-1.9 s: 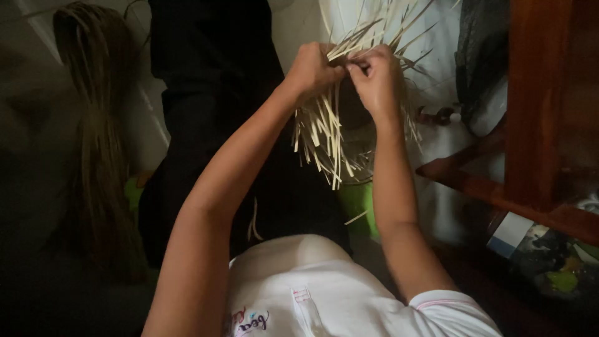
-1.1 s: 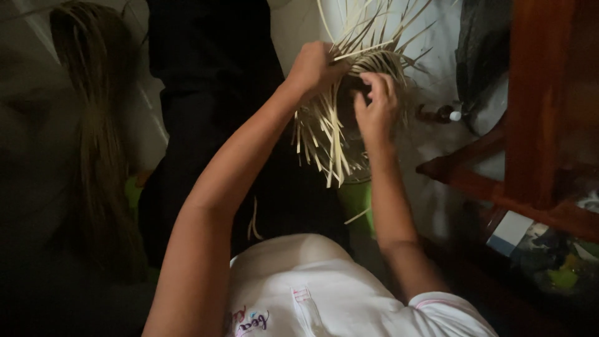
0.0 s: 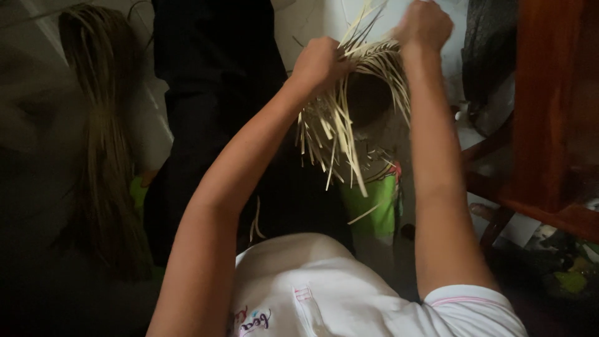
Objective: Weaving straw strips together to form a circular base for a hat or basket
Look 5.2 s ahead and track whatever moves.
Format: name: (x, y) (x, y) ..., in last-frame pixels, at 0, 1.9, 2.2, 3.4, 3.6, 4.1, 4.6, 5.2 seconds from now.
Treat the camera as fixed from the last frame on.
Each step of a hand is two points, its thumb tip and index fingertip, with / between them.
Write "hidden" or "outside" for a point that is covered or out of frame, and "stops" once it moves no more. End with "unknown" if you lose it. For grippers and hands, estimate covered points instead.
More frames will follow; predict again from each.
partly woven straw piece: (360, 75) (336, 82) (334, 83) (349, 79) (349, 79) (346, 77) (339, 81) (347, 78)
left hand: (352, 66)/(338, 65) (308, 58)/(298, 73) (310, 59)/(297, 76) (340, 68)/(327, 68) (338, 69)/(329, 65) (343, 66)/(323, 56) (306, 27)/(305, 32) (331, 62)/(328, 55)
right hand: (406, 18)/(413, 26) (326, 39)/(322, 38) (334, 38)/(326, 35) (367, 68)/(366, 67) (356, 68)/(355, 63) (361, 50)/(358, 41) (345, 46)/(353, 46) (384, 98)/(395, 97)

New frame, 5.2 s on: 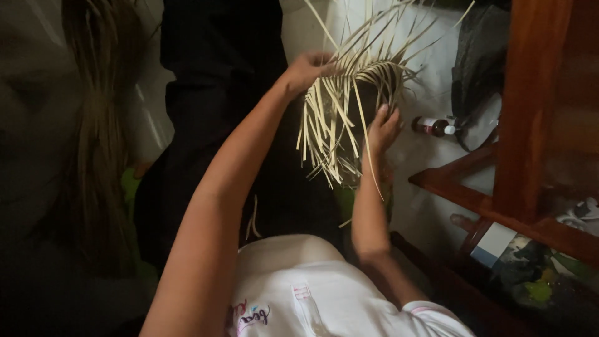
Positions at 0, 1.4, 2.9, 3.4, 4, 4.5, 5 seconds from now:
partly woven straw piece: (351, 84) (343, 75) stops
short straw strip: (345, 224) (345, 224) (345, 224) (346, 230) (406, 125) (298, 87) (286, 91)
left hand: (339, 68)/(335, 61) (302, 94)/(288, 72) (288, 52)/(301, 74) (254, 31)/(279, 44) (268, 42)/(280, 52) (301, 81)/(304, 87) (283, 90)/(286, 83)
right hand: (383, 107)/(393, 108) (388, 80)/(416, 66) (370, 113)/(371, 113) (353, 220)/(352, 214) (421, 121)/(430, 115) (327, 76)/(317, 77) (308, 93)/(310, 91)

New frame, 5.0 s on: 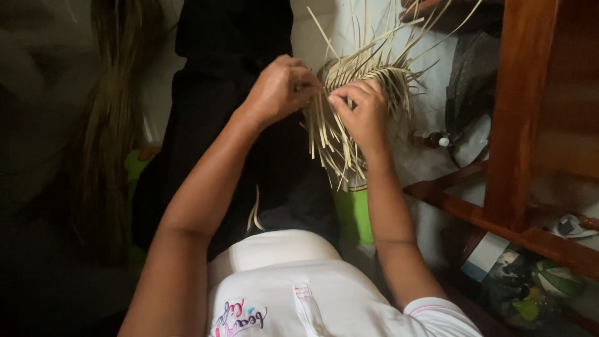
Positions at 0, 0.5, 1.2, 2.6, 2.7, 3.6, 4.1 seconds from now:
short straw strip: (324, 91) (308, 72) (302, 67) (298, 54) (298, 54) (300, 59) (316, 62)
left hand: (309, 93)/(313, 86) (276, 62)/(279, 63) (307, 91)/(309, 91) (312, 77)/(312, 79) (302, 66)/(300, 71) (306, 82)/(310, 78) (315, 83)/(316, 77)

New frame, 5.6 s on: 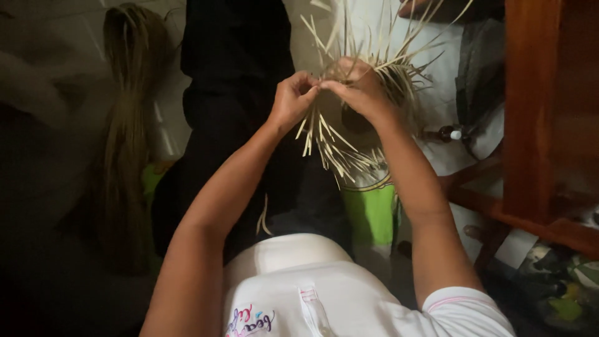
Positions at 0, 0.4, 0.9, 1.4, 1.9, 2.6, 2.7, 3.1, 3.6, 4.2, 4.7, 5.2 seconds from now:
partly woven straw piece: (363, 89) (370, 91) (370, 94) (368, 94) (372, 92) stops
left hand: (317, 90)/(318, 89) (321, 89)/(321, 90) (320, 89)/(321, 88) (324, 87)/(325, 85) (324, 84)/(326, 85) (330, 85)/(333, 87) (332, 83)/(334, 86) (329, 90)/(332, 87) (335, 87)/(336, 83) (334, 90)/(335, 86) (342, 94)/(343, 86) (341, 89)/(343, 89)
right hand: (326, 85)/(334, 84) (324, 87)/(327, 92) (328, 67)/(336, 71) (330, 85)/(329, 87) (332, 78)/(334, 89) (338, 86)/(338, 87) (337, 83)/(338, 83) (342, 79)/(346, 82) (343, 83)/(348, 83) (348, 85)/(351, 85) (358, 66)/(352, 77) (359, 97)/(346, 90)

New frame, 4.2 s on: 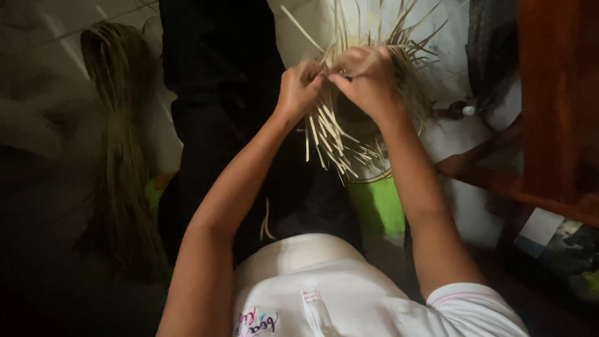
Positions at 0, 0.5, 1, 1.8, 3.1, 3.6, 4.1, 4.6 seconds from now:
left hand: (321, 79)/(322, 75) (330, 82)/(330, 74) (328, 77)/(331, 76) (338, 77)/(334, 80) (343, 74)/(342, 73) (345, 74)/(340, 64) (347, 72)/(332, 72) (347, 73)/(339, 68)
right hand: (334, 72)/(337, 72) (339, 51)/(336, 63) (342, 84)/(332, 78) (346, 64)/(349, 61) (348, 87)/(351, 98) (356, 107)/(355, 111) (392, 152)/(387, 153) (383, 173)/(378, 173)

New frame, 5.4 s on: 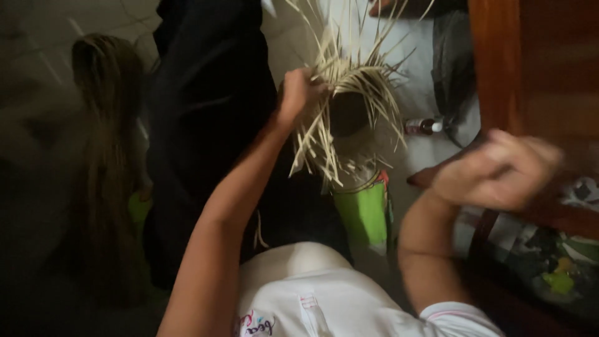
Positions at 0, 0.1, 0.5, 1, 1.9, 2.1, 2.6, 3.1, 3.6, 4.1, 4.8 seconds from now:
partly woven straw piece: (346, 92) (347, 88) (187, 135) stops
long bundle of straw: (106, 150) (106, 150) (106, 150) (106, 150) (106, 150) (95, 150) (83, 140) (84, 148) (70, 148) outside outside
long straw strand: hidden hidden hidden hidden hidden hidden hidden (130, 59) (173, 88) outside (118, 83)
left hand: (328, 87)/(320, 84) (321, 74)/(312, 72) (301, 39)/(301, 22) (134, 70)/(107, 41) (98, 92)/(24, 68) (105, 123)/(65, 100) (89, 133)/(45, 103) (101, 151)/(62, 110) (91, 139)/(43, 108) (8, 94)/outside (188, 155)/(193, 147)
right hand: (502, 151)/(501, 141) (467, 132)/(469, 120) (334, 64)/(341, 60) (167, 45)/(161, 37) (107, 54)/(109, 58) (110, 49)/(109, 53) (143, 15)/(140, 9) (138, 32)/(135, 18) (239, 98)/(250, 94) (385, 130)/(378, 127) (256, 175)/(264, 171)

